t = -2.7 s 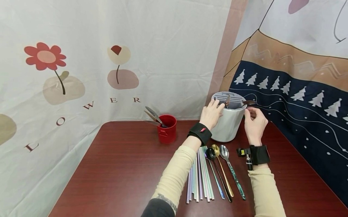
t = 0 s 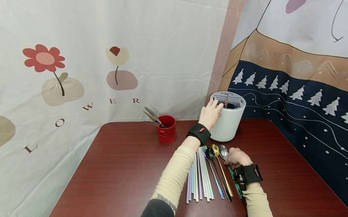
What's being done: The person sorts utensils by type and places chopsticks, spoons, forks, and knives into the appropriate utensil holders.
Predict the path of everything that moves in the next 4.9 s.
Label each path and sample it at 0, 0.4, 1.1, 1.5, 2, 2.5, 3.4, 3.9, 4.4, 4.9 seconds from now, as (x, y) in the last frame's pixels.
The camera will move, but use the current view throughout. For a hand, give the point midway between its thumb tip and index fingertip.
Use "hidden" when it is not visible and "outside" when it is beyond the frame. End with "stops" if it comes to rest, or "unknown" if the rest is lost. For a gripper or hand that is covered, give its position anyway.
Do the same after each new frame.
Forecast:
silver spoon with green patterned handle: (231, 170) (233, 166) (238, 155) (240, 147) (244, 134) (252, 126) (259, 109) (246, 103) (243, 102) (229, 103)
right hand: (229, 165) (232, 161) (240, 149) (242, 141) (248, 131) (256, 124) (264, 107) (249, 102) (249, 105) (245, 122)

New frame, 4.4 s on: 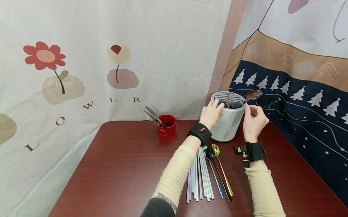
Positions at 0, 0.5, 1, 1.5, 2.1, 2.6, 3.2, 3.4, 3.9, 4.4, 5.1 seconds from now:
silver spoon with green patterned handle: (244, 102) (229, 103) stops
gold spoon: (223, 169) (223, 169) (223, 169) (223, 169) (223, 169) (224, 166) (231, 155) (233, 149) (241, 134) (254, 126) (267, 119)
right hand: (250, 105) (246, 122) (237, 132) (226, 147) (220, 164) (222, 162) (231, 149) (235, 144) (245, 131) (258, 126) (269, 116)

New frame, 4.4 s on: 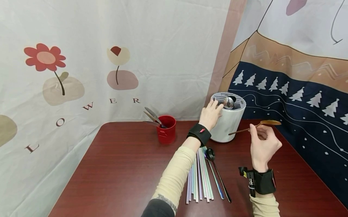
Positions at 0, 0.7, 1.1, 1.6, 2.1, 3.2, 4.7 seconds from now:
gold spoon: (253, 127) (266, 120) (252, 105) (242, 104) hidden hidden hidden
right hand: (257, 126) (268, 117) (256, 104) (247, 102) (245, 108) (224, 141) (216, 168)

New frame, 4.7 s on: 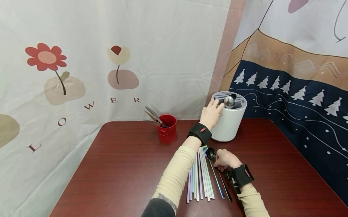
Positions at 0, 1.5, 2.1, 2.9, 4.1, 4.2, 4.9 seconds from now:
black spoon: (220, 174) (232, 151) (239, 134) (254, 127) (270, 110) (267, 108) (247, 105)
right hand: (217, 168) (233, 145) (242, 131) (260, 125) (274, 108) (270, 105) (251, 103)

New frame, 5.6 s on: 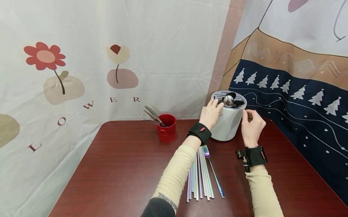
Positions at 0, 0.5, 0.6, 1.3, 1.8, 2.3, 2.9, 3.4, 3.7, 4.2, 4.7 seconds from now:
iridescent fork: (214, 171) (214, 171) (214, 171) (214, 171) (214, 171) (214, 171) (214, 170) (215, 169) (219, 164) (230, 150) (244, 134)
right hand: (247, 110) (239, 126) (238, 127) (226, 141) (218, 158) (215, 164) (212, 164) (213, 163) (220, 157) (233, 145) (249, 132)

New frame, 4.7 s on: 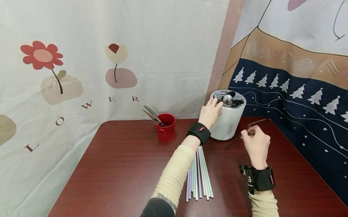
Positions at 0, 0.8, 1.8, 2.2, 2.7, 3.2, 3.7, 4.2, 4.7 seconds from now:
iridescent fork: (243, 134) (274, 126) (263, 105) (251, 104) (241, 100) stops
left hand: (224, 108) (224, 108) (224, 108) (224, 109) (224, 108) (225, 109) (206, 126) (189, 163) (192, 164)
right hand: (249, 131) (276, 124) (266, 104) (253, 102) (249, 102) (242, 107) stops

